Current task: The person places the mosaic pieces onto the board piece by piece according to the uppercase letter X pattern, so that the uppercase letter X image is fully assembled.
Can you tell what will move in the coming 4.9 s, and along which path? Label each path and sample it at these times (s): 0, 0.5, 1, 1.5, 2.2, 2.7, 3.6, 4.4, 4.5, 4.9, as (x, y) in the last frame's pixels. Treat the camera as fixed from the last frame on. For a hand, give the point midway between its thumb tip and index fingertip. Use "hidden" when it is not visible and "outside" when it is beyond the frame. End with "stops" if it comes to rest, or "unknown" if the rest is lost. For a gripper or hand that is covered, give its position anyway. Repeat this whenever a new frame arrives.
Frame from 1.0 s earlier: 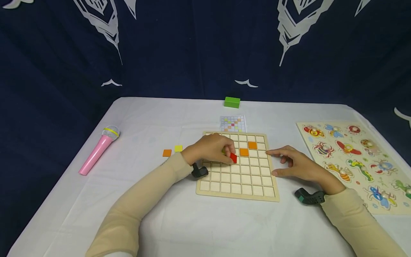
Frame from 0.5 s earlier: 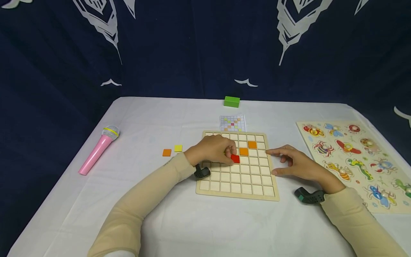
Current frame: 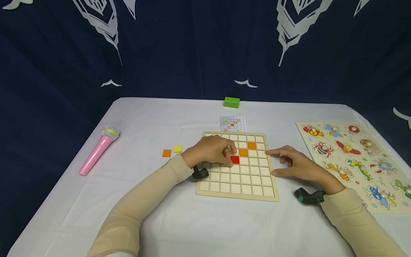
orange square tile: (167, 153) (167, 153) (167, 153) (167, 153) (168, 153) (168, 152) (185, 148) (212, 161) (214, 162) (222, 166)
left hand: (237, 159) (221, 148) (193, 142) (172, 150) (169, 154) (169, 153) (186, 150) (213, 163) (215, 164) (222, 167)

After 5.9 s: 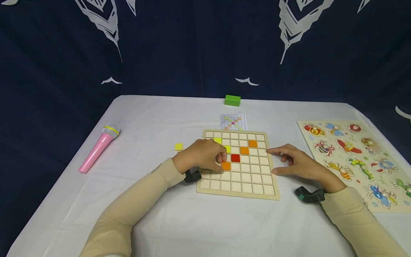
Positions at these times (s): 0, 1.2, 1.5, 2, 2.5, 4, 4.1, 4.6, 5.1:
yellow square tile: (179, 147) (179, 147) (179, 147) (179, 147) (177, 144) (200, 145) (203, 147) (219, 152) (233, 160)
left hand: (227, 168) (192, 139) (184, 141) (182, 145) (180, 146) (201, 147) (205, 148) (221, 154) (235, 161)

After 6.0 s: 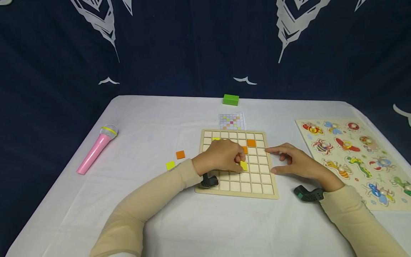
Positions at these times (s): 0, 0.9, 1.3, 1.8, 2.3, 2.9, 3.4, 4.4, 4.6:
orange square tile: (180, 154) (180, 154) (180, 154) (180, 154) (180, 154) (180, 154) (181, 155) (199, 160) (205, 166)
left hand: (246, 167) (245, 168) (235, 159) (214, 152) (191, 145) (182, 153) (182, 155) (200, 161) (205, 167)

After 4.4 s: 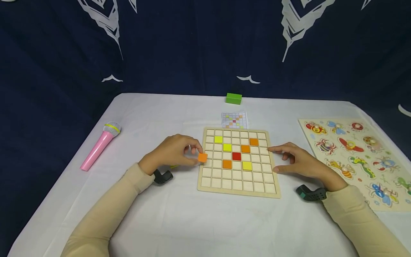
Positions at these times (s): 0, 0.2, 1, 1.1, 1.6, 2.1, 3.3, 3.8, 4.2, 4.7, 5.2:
orange square tile: (202, 158) (208, 164) (217, 172) stops
yellow square tile: (173, 166) (173, 166) (173, 166) (173, 166) (173, 166) (173, 166) (175, 163) (178, 161) (179, 159) (184, 151) (197, 149)
left hand: (202, 159) (208, 165) (217, 173) (216, 173) (216, 171) (205, 159) (177, 162) (179, 161) (180, 160) (186, 153) (198, 152)

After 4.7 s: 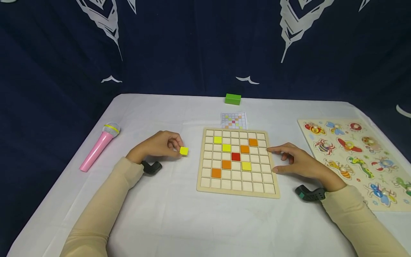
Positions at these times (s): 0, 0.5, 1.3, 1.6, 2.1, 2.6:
yellow square tile: (184, 151) (197, 150) (226, 158) (235, 160) (249, 165) (255, 174)
left hand: (185, 153) (197, 152) (225, 160) (234, 162) (249, 167) (254, 174)

